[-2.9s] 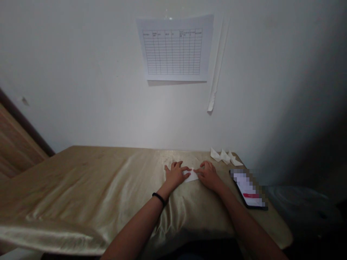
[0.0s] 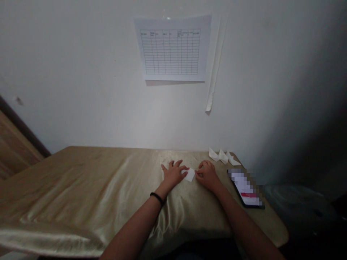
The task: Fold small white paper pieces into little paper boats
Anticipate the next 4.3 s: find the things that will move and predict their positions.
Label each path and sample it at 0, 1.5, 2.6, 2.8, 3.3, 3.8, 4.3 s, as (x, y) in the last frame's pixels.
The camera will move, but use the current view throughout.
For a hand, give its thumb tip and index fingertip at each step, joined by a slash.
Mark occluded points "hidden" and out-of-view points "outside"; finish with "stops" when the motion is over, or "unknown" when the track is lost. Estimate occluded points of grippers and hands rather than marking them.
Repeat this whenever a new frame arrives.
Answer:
left hand: (187, 173)/(188, 169) (187, 173)/(188, 169) (184, 171)/(185, 164) (182, 169)/(182, 168) (187, 174)/(190, 170) (184, 170)/(182, 169) (193, 183)/(191, 169)

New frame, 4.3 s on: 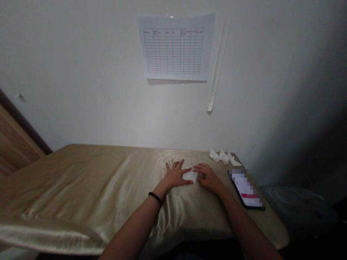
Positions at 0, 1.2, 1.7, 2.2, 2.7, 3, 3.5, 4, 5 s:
left hand: (193, 183)/(191, 169) (187, 174)/(184, 174) (186, 171)/(185, 169) (186, 172)/(186, 171) (185, 172)/(185, 170) (185, 171)/(185, 170) (183, 173)/(186, 169) (185, 177)/(186, 172) (185, 177)/(187, 170)
right hand: (200, 179)/(193, 172) (194, 171)/(195, 174) (194, 169)/(195, 171) (192, 172)/(190, 173) stops

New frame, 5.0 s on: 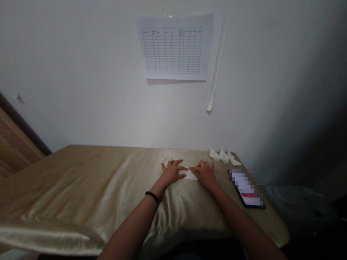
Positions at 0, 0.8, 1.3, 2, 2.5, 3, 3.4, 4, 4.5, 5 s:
right hand: (192, 170)/(190, 168) (195, 173)/(193, 172) (198, 170)/(198, 170) (197, 170)/(195, 170) (196, 173)/(195, 173) (198, 168)/(197, 167) (195, 173)/(194, 174) (193, 180)/(191, 182) (196, 174)/(195, 175) (193, 177)/(193, 178)

